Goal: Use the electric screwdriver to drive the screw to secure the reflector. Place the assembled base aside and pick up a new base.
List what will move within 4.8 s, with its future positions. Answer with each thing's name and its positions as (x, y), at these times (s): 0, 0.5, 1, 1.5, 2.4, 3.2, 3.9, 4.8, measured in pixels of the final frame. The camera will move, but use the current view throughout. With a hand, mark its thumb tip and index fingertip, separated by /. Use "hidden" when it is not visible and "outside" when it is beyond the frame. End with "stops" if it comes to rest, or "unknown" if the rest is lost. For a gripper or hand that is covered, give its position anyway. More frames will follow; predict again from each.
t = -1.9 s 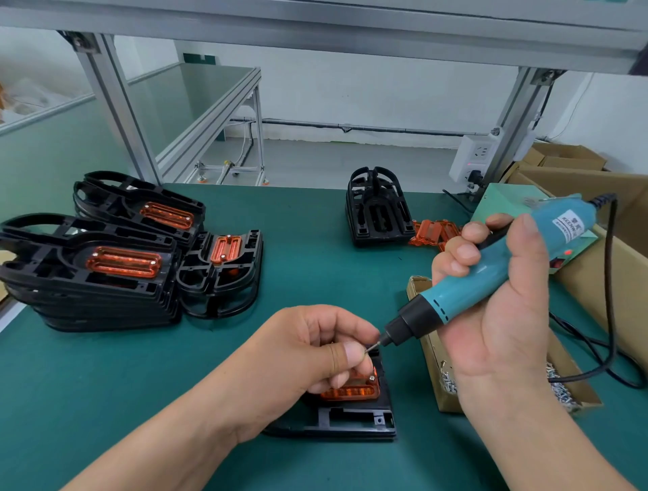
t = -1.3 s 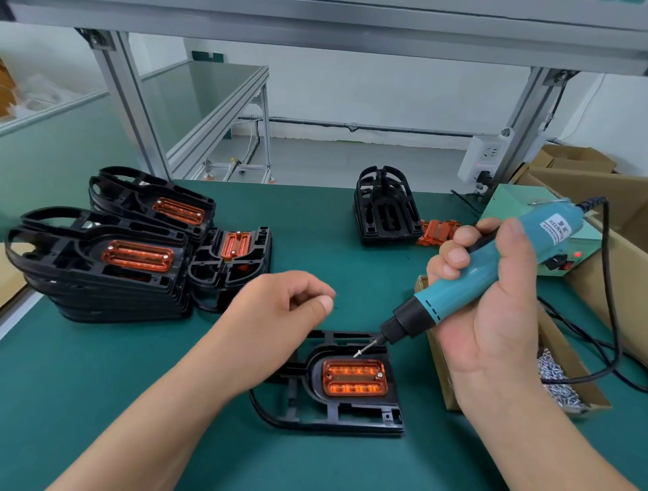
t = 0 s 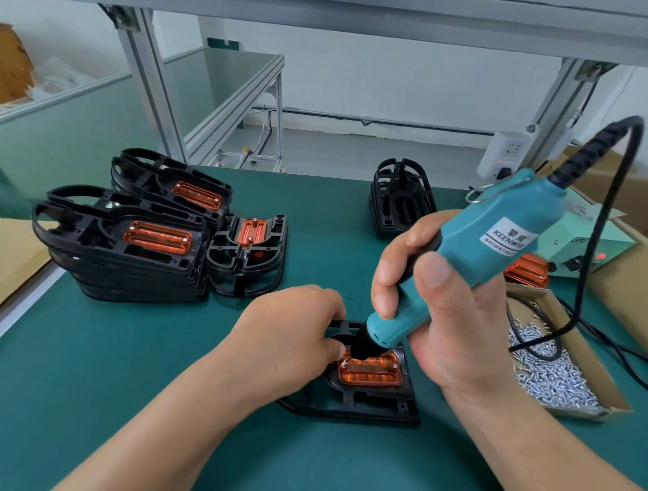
teal electric screwdriver: (464, 261) (405, 244) (425, 247) (455, 260) (553, 246) (569, 249) (557, 255) (546, 255)
black plastic base with orange reflector: (349, 377) (349, 377) (349, 377) (349, 377) (348, 311) (317, 238) (318, 245) (318, 245)
left hand: (349, 338)/(342, 314) (335, 332)/(326, 332) (339, 323)/(330, 322) (339, 325)/(334, 324) (354, 322)/(346, 293) (346, 246)/(337, 256) (390, 191)/(380, 199) (388, 203)/(377, 203)
right hand: (418, 245)/(409, 236) (344, 248)/(350, 242) (389, 237)/(371, 227) (407, 250)/(393, 238) (552, 210)/(558, 199) (569, 211)/(576, 200) (562, 214)/(564, 207) (551, 216)/(552, 210)

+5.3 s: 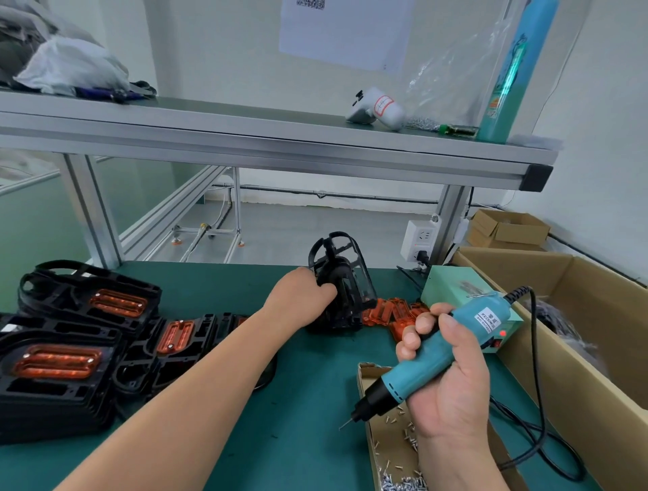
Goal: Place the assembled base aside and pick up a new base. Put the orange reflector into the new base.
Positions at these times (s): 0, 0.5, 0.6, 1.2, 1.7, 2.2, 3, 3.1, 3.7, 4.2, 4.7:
teal electric screwdriver: (433, 354) hidden hidden hidden hidden (503, 354) (449, 355) (435, 358) (428, 360) stops
black plastic base: (342, 275) (323, 344) (319, 361) outside stops

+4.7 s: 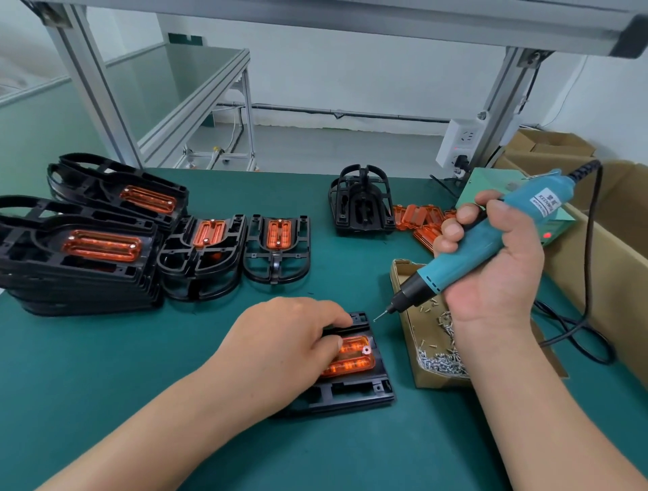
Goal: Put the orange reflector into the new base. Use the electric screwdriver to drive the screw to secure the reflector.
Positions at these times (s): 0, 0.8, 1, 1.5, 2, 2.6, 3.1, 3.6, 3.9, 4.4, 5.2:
teal electric screwdriver: (481, 243) (480, 244) (484, 244) (487, 245) (501, 244) (482, 251) (479, 252) (477, 253) (478, 253) (471, 252) (472, 248)
small silver screw: hidden hidden hidden hidden hidden (351, 332) (351, 333) (350, 330) (351, 330) (351, 328) (366, 336)
left hand: (340, 330)/(351, 317) (348, 346)/(358, 323) (301, 295)/(330, 274) (333, 293)/(332, 319) (344, 320)/(346, 320) (352, 328)/(364, 324) (352, 326)/(364, 324) (349, 327)/(362, 324) (350, 325)/(363, 319) (341, 326)/(358, 321) (331, 326)/(331, 327)
right hand: (478, 209)/(478, 203) (478, 209)/(480, 202) (484, 209)/(483, 203) (491, 209)/(490, 204) (518, 199)/(509, 198) (494, 205)/(485, 205) (491, 209)/(482, 207) (487, 210)/(480, 210) (491, 209)/(483, 210) (478, 208)/(475, 211) (473, 206)/(471, 211)

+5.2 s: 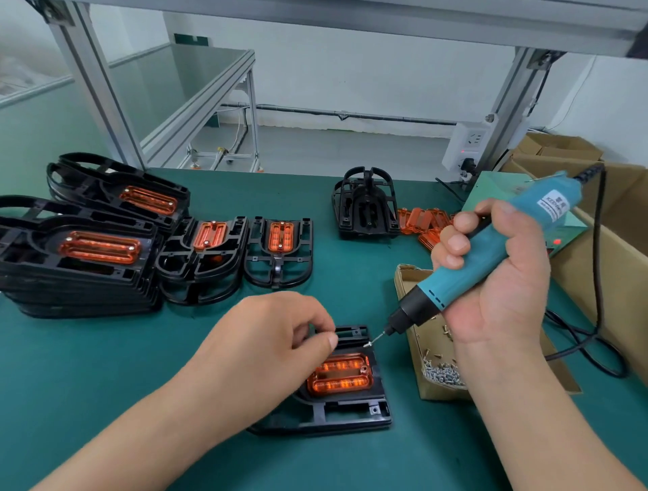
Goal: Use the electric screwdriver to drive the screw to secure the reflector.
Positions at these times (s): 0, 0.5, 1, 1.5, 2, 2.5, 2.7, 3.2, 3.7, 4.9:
teal electric screwdriver: (481, 255) (462, 256) (456, 251) (405, 252) (425, 251) (476, 242) (480, 253) (485, 257) (493, 261) (486, 259)
small silver screw: (369, 344) (367, 367) stops
left hand: (333, 335)/(333, 336) (346, 362)/(350, 337) (344, 359)/(344, 352) (344, 358)/(337, 350) (344, 359)/(341, 349) (338, 345)/(338, 342) (285, 303)/(322, 287) (329, 323)/(338, 319) (344, 348)/(358, 341) (345, 352)/(357, 343)
right hand: (483, 212)/(480, 217) (445, 221)/(445, 224) (397, 239)/(402, 228) (347, 251)/(350, 249) (372, 244)/(371, 237) (474, 197)/(457, 205) (488, 204)/(475, 210) (496, 210)/(484, 213) (516, 206)/(499, 211) (501, 208)/(485, 214)

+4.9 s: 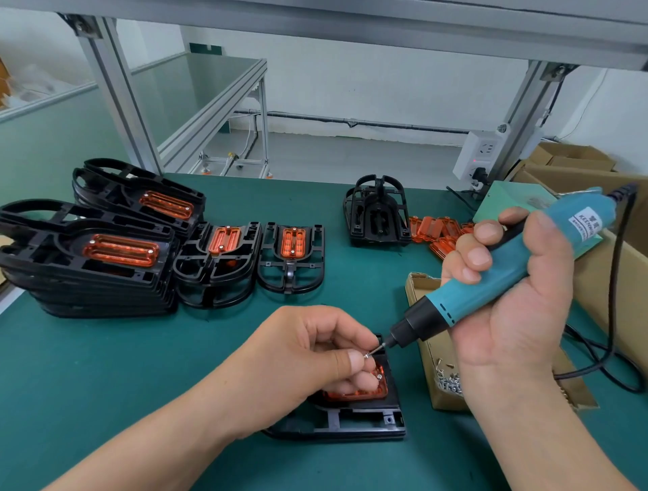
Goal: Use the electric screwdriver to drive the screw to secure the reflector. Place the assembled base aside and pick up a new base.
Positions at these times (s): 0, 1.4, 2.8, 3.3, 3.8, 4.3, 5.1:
teal electric screwdriver: (501, 269) (424, 266) hidden hidden (537, 257) (526, 263) (526, 262)
black plastic base: (334, 393) (334, 393) hidden hidden (298, 246) (310, 240) (310, 240)
black plastic base: (378, 211) (378, 211) (378, 211) (378, 211) (378, 211) (381, 210) (375, 239)
small silver screw: (367, 355) (312, 388) hidden hidden hidden hidden hidden
left hand: (359, 359)/(371, 351) (322, 354)/(333, 322) unknown
right hand: (517, 219)/(501, 225) (387, 238)/(388, 238) unknown

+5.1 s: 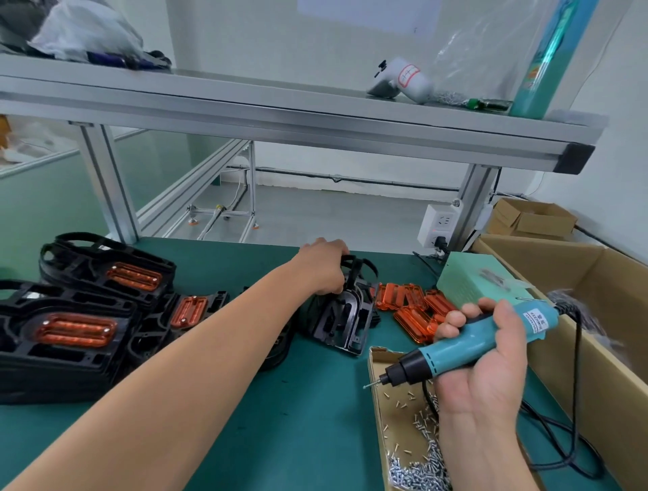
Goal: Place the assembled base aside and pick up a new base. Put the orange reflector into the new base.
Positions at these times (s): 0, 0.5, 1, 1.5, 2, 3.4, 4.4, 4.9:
teal electric screwdriver: (471, 342) (489, 341) (486, 342) (496, 345) (506, 346) (496, 343) (454, 344) (453, 344)
black plastic base: (342, 306) (332, 356) (283, 480) (293, 483) stops
orange reflector: hidden hidden hidden hidden hidden (290, 394) (303, 474) (308, 473)
left hand: (336, 286)/(344, 252) (310, 300)/(318, 286) (225, 477)/(212, 440) (313, 356)/(311, 355) (401, 315)/(420, 312) (274, 389)/(299, 393) outside/(311, 451) outside/(308, 465)
right hand: (490, 298)/(478, 302) (508, 301)/(497, 304) (507, 302)/(497, 307) (518, 306)/(509, 309) (530, 309)/(517, 310) (514, 307)/(505, 310) (461, 306)/(451, 311) (463, 305)/(452, 310)

